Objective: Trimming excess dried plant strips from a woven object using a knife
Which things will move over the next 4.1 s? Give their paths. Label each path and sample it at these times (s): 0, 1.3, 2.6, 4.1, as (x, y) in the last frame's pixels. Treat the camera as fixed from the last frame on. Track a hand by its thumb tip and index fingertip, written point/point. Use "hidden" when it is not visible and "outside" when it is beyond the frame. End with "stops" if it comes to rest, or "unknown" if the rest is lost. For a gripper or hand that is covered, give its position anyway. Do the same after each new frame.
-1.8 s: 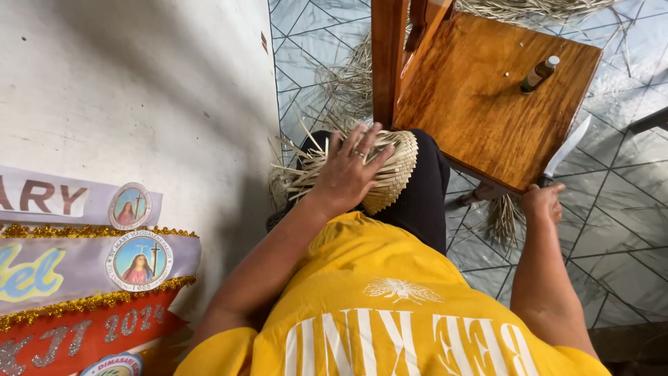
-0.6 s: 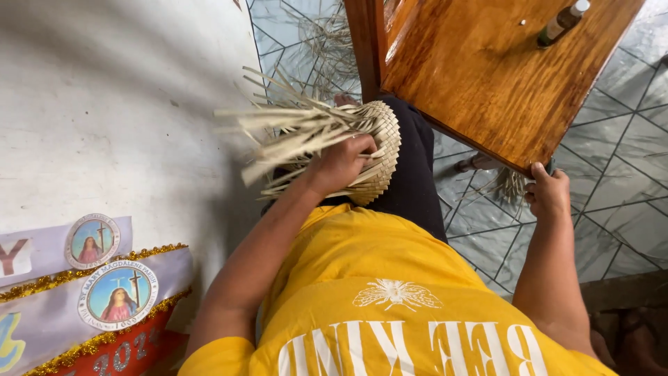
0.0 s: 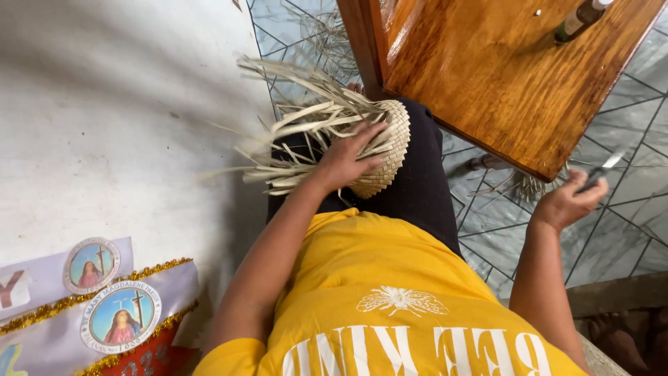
knife with black handle: (605, 169) (442, 85) (455, 95) (407, 175)
left hand: (382, 161)/(387, 121) (382, 127)/(382, 95) (381, 161)/(375, 164) (376, 166)/(376, 162)
right hand: (585, 177)/(596, 172) (410, 145)/(430, 140) (417, 163)/(436, 154) (443, 208)/(448, 203)

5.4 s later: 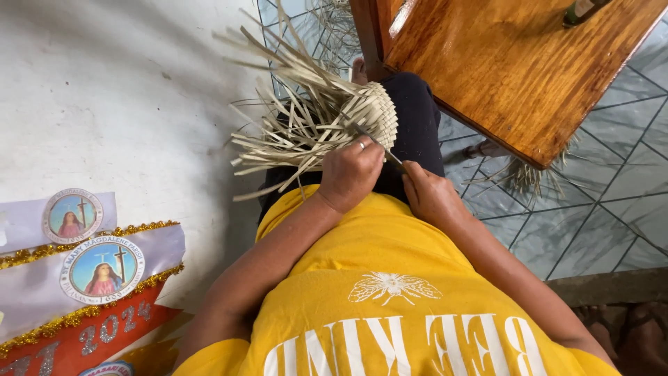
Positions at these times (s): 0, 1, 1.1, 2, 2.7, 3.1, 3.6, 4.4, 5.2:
knife with black handle: (384, 151) (404, 164) (403, 163) (391, 156) (388, 160) (381, 154) (392, 156) (433, 171) (418, 157)
woven straw piece with loose ends: (353, 120) (355, 122) (356, 122) (358, 124) (355, 123) (355, 121) (359, 121) (382, 125) (369, 118)
left hand: (379, 153)/(377, 157) (367, 150)/(366, 145) (368, 151)/(366, 145) (374, 155)/(371, 150) (372, 157)/(371, 152) (368, 158)/(370, 149) (305, 87)/(309, 84) (381, 160)/(384, 157) (376, 153)/(375, 139)
right hand: (406, 179)/(406, 168) (430, 195)/(431, 190) (427, 193)/(432, 189) (422, 190)/(417, 169) (414, 189)/(409, 171) (408, 186)/(402, 166) (413, 183)/(408, 166) (466, 209)/(460, 189) (447, 193)/(444, 174)

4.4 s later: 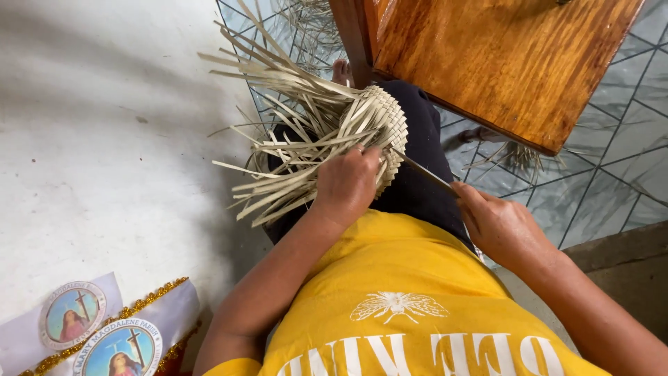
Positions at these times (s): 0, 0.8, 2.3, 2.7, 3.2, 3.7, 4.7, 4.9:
knife with black handle: (424, 170) (406, 158) (385, 167) (390, 156) (398, 167) (398, 170) (374, 169) (367, 167)
woven straw piece with loose ends: (363, 131) (348, 127) (341, 136) (340, 141) (341, 138) (338, 138) (329, 135) (327, 136)
left hand: (368, 166)/(371, 162) (362, 162)/(359, 147) (363, 168)/(361, 166) (334, 141)/(338, 142) (344, 164)/(345, 165) (357, 157)/(354, 157) (346, 167)/(345, 159) (345, 166)/(343, 164)
right hand: (463, 206)/(455, 185) (441, 192)/(435, 173) (420, 196)/(414, 178) (420, 189)/(413, 170) (433, 201)/(426, 183) (434, 204)/(427, 186) (404, 194)/(396, 177) (400, 195)/(390, 177)

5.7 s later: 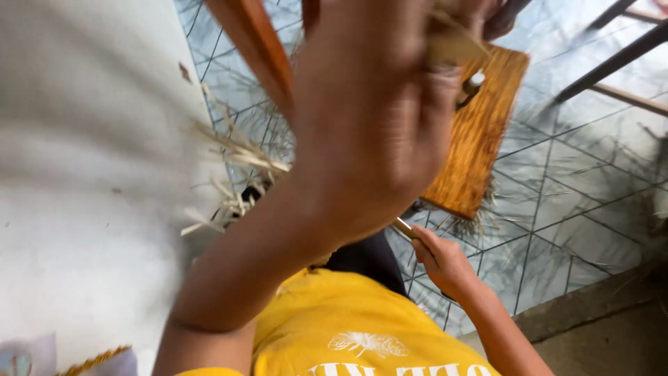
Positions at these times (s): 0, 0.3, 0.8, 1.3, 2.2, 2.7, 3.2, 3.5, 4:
knife with black handle: (404, 228) (421, 213) (424, 216) (383, 182) (343, 182) (359, 196) (363, 205) (331, 175) (333, 181)
woven straw piece with loose ends: (266, 183) (266, 183) (266, 183) (266, 183) (273, 212) (305, 225) (298, 203) (286, 203) (283, 205)
bunch of cut straw strips: (454, 37) (394, 81) (387, 114) stops
cut straw strip: hidden hidden hidden hidden hidden hidden (420, 110) (402, 122) (402, 122)
left hand: (466, 36)/outside (479, 119)/(484, 118) (407, 183)/(419, 156) (345, 282)/(362, 263) (308, 229)/(313, 227) (344, 79)/(364, 52) (445, 136)/(459, 131) (342, 211)/(348, 211) (317, 213)/(318, 208)
right hand: (417, 248)/(411, 230) (440, 246)/(440, 231) (432, 244)/(431, 240) (384, 209)/(380, 210) (342, 217)/(348, 201) (346, 214)/(351, 196) (345, 217)/(347, 205) (344, 218)/(344, 207) (335, 216)/(342, 199)

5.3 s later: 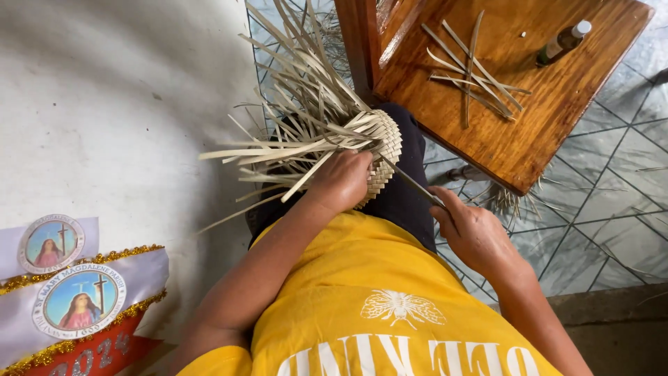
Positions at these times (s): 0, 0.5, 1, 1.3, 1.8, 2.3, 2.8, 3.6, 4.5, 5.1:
knife with black handle: (411, 182) (408, 182) (394, 181) (393, 180) (382, 175) (396, 212) (430, 202) (399, 190) (377, 185) (389, 197)
woven straw piece with loose ends: (358, 149) (360, 148) (361, 146) (358, 145) (360, 141) (401, 135) (401, 135) (357, 142) (355, 142) (360, 143)
cut straw strip: hidden hidden hidden (273, 232) (312, 208) (482, 34) (513, 71) (483, 98) (483, 98) hidden
cut straw strip: hidden hidden hidden hidden hidden hidden hidden (258, 225) (256, 220) (442, 140)
left hand: (366, 175)/(363, 176) (374, 170)/(366, 174) (371, 176)/(367, 174) (371, 174)/(366, 175) (372, 176)/(370, 176) (618, 117)/(640, 107) (534, 105)/(563, 87) (361, 175)/(363, 174) (357, 177)/(353, 182) (602, 180)/(598, 190)
right hand: (432, 210)/(434, 190) (431, 214)/(432, 202) (414, 204)/(419, 205) (410, 202)/(416, 203) (397, 196)/(403, 199) (409, 231)/(417, 234) (453, 239)/(456, 239) (417, 217)/(422, 221) (397, 211)/(405, 213) (391, 215)/(396, 210)

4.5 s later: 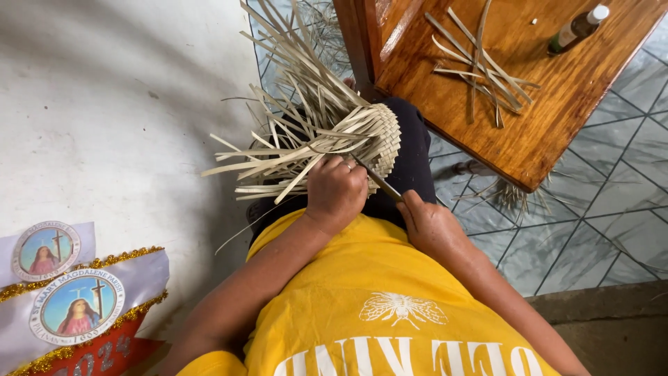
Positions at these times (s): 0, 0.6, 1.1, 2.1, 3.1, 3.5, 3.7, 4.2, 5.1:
knife with black handle: (381, 183) (393, 195) (404, 206) (399, 192) (371, 184) (401, 202) (418, 211) (441, 207) (419, 149)
woven straw piece with loose ends: (358, 140) (364, 140) (364, 140) (357, 144) (350, 140) (367, 146) (367, 146) (367, 146) (371, 153)
cut straw strip: (261, 217) (453, 139) (505, 81) (433, 83) stops
cut straw strips: hidden hidden hidden hidden (283, 166) (283, 157) (468, 69) (517, 69) (510, 78)
left hand: (361, 175)/(357, 181) (614, 184)/(609, 194) (563, 110)/(556, 111) (358, 183)/(358, 183) (353, 178)/(352, 179) (455, 201)/(452, 202) (629, 132)/(623, 135) (545, 101)/(545, 103) (378, 189)/(371, 189)
right hand: (401, 210)/(410, 211) (396, 213)/(401, 209) (414, 226)/(419, 224) (418, 219)/(417, 215) (391, 210)/(401, 214) (404, 206)/(413, 215) (426, 231)/(433, 234) (450, 226)/(454, 242) (422, 184)/(423, 163)

